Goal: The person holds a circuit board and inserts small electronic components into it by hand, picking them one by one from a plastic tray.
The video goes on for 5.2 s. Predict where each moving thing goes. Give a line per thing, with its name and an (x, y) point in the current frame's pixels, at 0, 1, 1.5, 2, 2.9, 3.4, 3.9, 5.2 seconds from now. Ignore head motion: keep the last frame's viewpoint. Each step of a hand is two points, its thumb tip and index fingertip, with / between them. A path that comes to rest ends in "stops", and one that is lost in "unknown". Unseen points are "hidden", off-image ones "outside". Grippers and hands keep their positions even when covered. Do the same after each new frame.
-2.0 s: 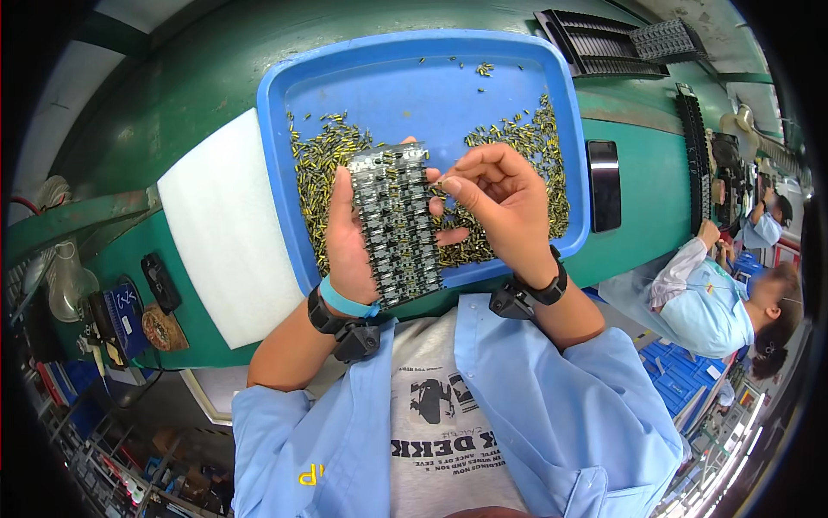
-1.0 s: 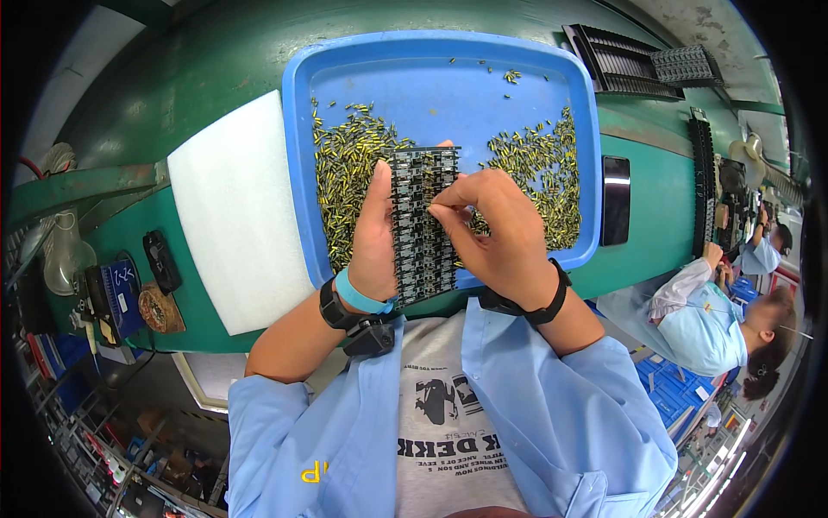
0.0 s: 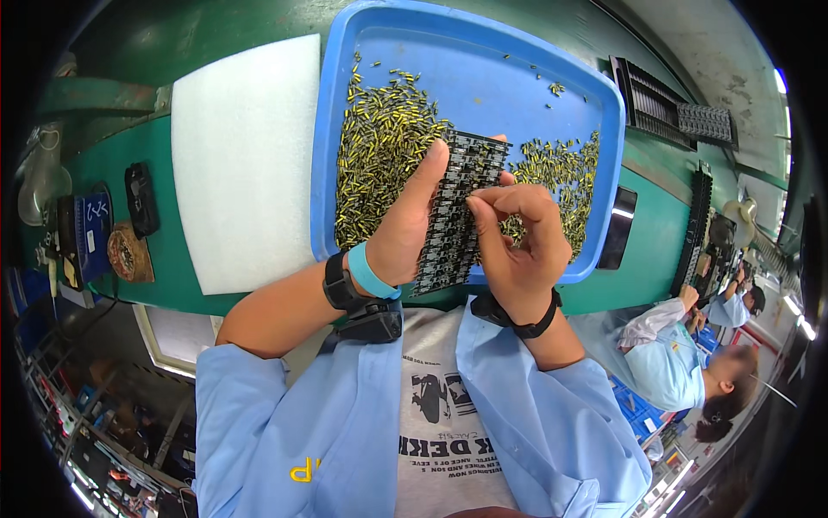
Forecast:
dark green circuit board panel: (459, 211) (452, 218) (442, 208) (437, 205) (440, 209) (443, 212) (446, 214) (453, 214)
small black and yellow capacitor: hidden hidden hidden (489, 209) (504, 195) (510, 198) (477, 204) (460, 215)
left hand: (426, 135)/(497, 142) (418, 135)/(494, 145) (394, 126)/(488, 128) (388, 126)/(477, 124) (392, 126)/(477, 131) unknown
right hand: (477, 202)/(497, 201) (470, 195)/(506, 174) (503, 204)/(524, 188) (498, 218)/(497, 208) (512, 205)/(530, 172) (519, 209)/(543, 183) (488, 213)/(509, 198) (473, 228)/(474, 220)

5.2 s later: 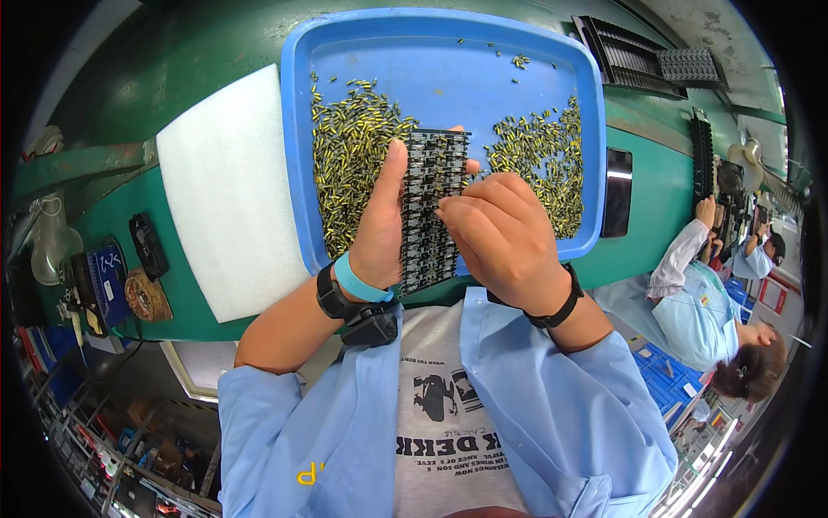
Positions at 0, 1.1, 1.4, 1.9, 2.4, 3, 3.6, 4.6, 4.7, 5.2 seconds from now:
small black and yellow capacitor: (436, 208) (453, 211) hidden hidden hidden hidden hidden hidden hidden hidden
small black and yellow capacitor: hidden hidden hidden hidden hidden (478, 201) (481, 207) (449, 216) (439, 220) (430, 223)
left hand: (390, 138)/(459, 134) (393, 134)/(474, 134) (386, 134)/(467, 133) (378, 133)/(460, 131) (364, 132)/(452, 122) (365, 133)/(450, 124) (362, 134)/(449, 125) (372, 134)/(450, 128) stops
right hand: (453, 219)/(449, 211) (469, 222)/(466, 219) (463, 230)/(454, 225) (469, 229)/(462, 217) (486, 229)/(475, 227) (498, 213)/(491, 199) (491, 217)/(508, 184) (460, 219)/(478, 203) (451, 224)/(467, 213) (443, 225)/(450, 221)

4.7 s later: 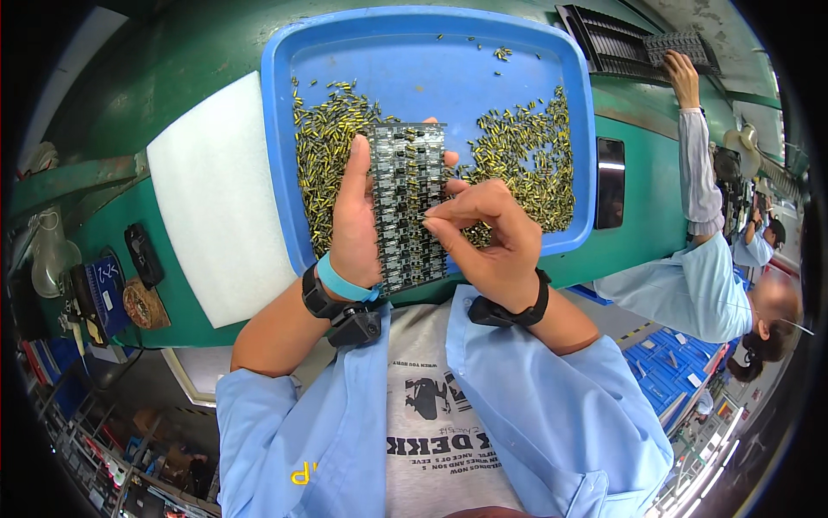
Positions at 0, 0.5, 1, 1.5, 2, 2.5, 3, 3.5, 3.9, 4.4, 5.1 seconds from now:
dark green circuit board panel: (410, 207) (415, 205) (415, 206) (416, 207) (405, 204) (398, 200) (393, 196) (396, 200) (402, 200) stops
small black and yellow capacitor: hidden hidden hidden hidden hidden hidden (471, 197) (461, 203) (409, 225) stops
right hand: (437, 222)/(451, 209) (427, 222)/(433, 218) (426, 226)/(428, 226) (438, 238)/(438, 239) (463, 224)/(459, 218) (473, 219)/(460, 209) (483, 202)/(491, 160) (468, 209)/(481, 173) (422, 225)/(434, 194) (421, 229)/(429, 211) (427, 231)/(423, 232)

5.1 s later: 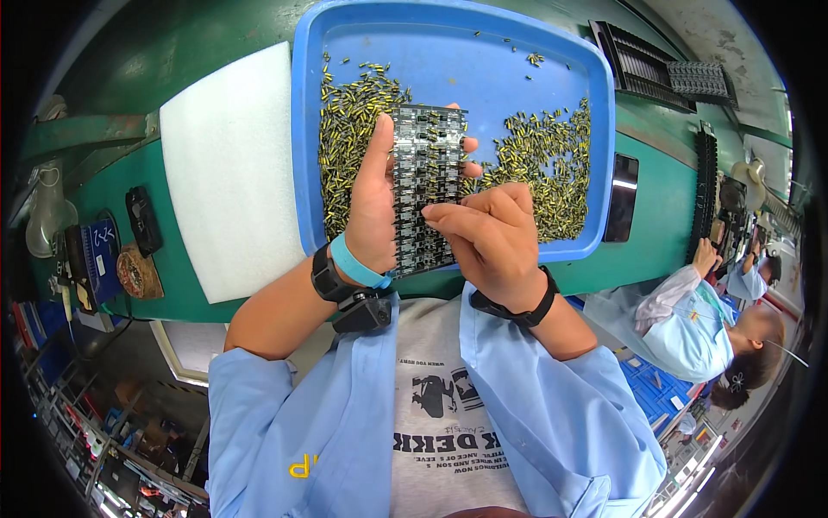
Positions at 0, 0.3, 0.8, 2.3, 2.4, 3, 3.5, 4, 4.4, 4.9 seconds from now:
small black and yellow capacitor: hidden hidden (478, 199) (475, 205) (467, 211) (429, 227) (428, 231) (431, 231) (437, 230) hidden
right hand: (446, 223)/(445, 223) (453, 233)/(448, 236) (488, 209)/(494, 193) (485, 207)/(491, 161) (477, 214)/(488, 166) (446, 230)/(448, 208) (448, 237)/(434, 227) (448, 236)/(435, 230) (456, 234)/(446, 235) (461, 231)/(442, 229)

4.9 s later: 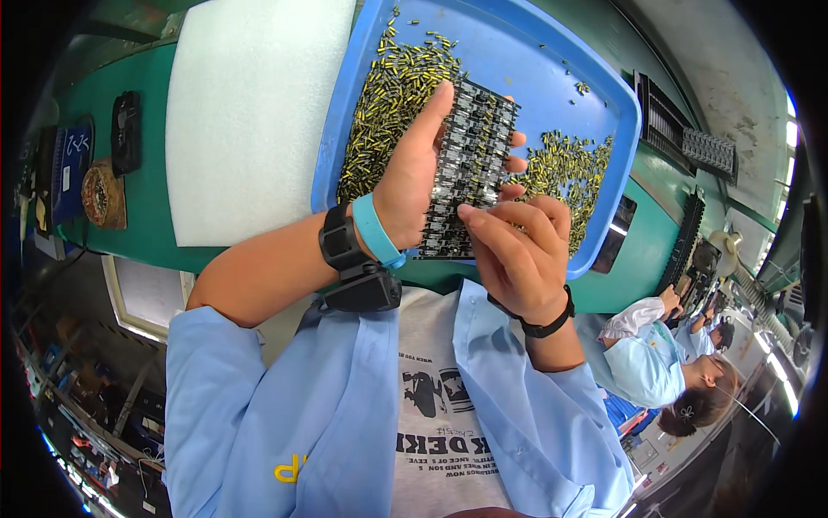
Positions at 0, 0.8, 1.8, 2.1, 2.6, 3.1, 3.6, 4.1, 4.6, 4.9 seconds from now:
small black and yellow capacitor: hidden hidden (512, 219) (525, 207) (514, 208) (502, 212) (501, 209) (491, 213) (459, 232) (458, 234)
left hand: (437, 85)/(508, 107) (423, 74)/(511, 95) (423, 77)/(509, 104) (423, 76)/(506, 99) (417, 79)/(498, 100) (421, 79)/(501, 104) (422, 76)/(503, 99) (424, 77)/(505, 101) (425, 80)/(505, 102) (430, 81)/(504, 103)
right hand: (480, 227)/(474, 221) (493, 225)/(491, 211) (515, 222)/(548, 197) (526, 211)/(559, 184) (515, 215)/(535, 182) (508, 215)/(533, 186) (511, 213)/(530, 192) (498, 215)/(517, 200) (463, 239)/(496, 215) (464, 237)/(488, 224)

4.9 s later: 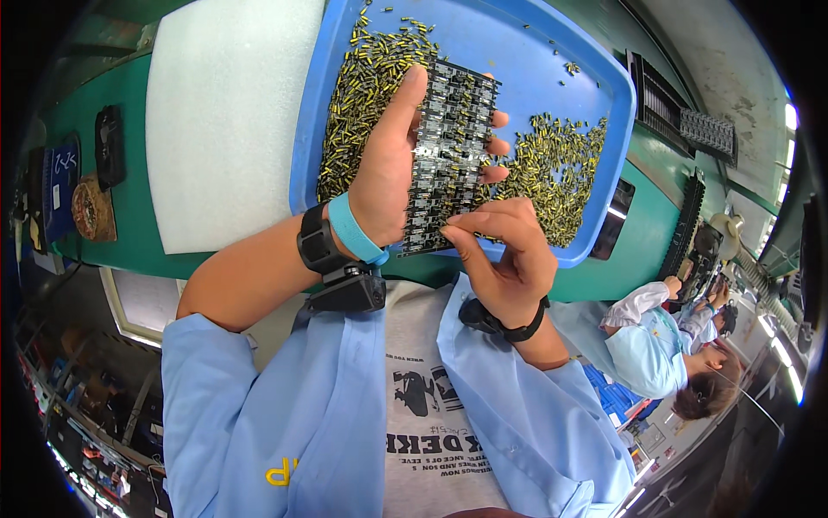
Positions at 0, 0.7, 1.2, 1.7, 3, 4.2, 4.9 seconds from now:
small black and yellow capacitor: hidden hidden hidden hidden (492, 211) (445, 239) (442, 238)
right hand: (451, 229)/(474, 214) (447, 230)/(462, 226) (453, 242)/(465, 240) (462, 246)/(474, 234) (498, 219)/(511, 193) (453, 245)/(460, 229) (457, 242)/(449, 232)

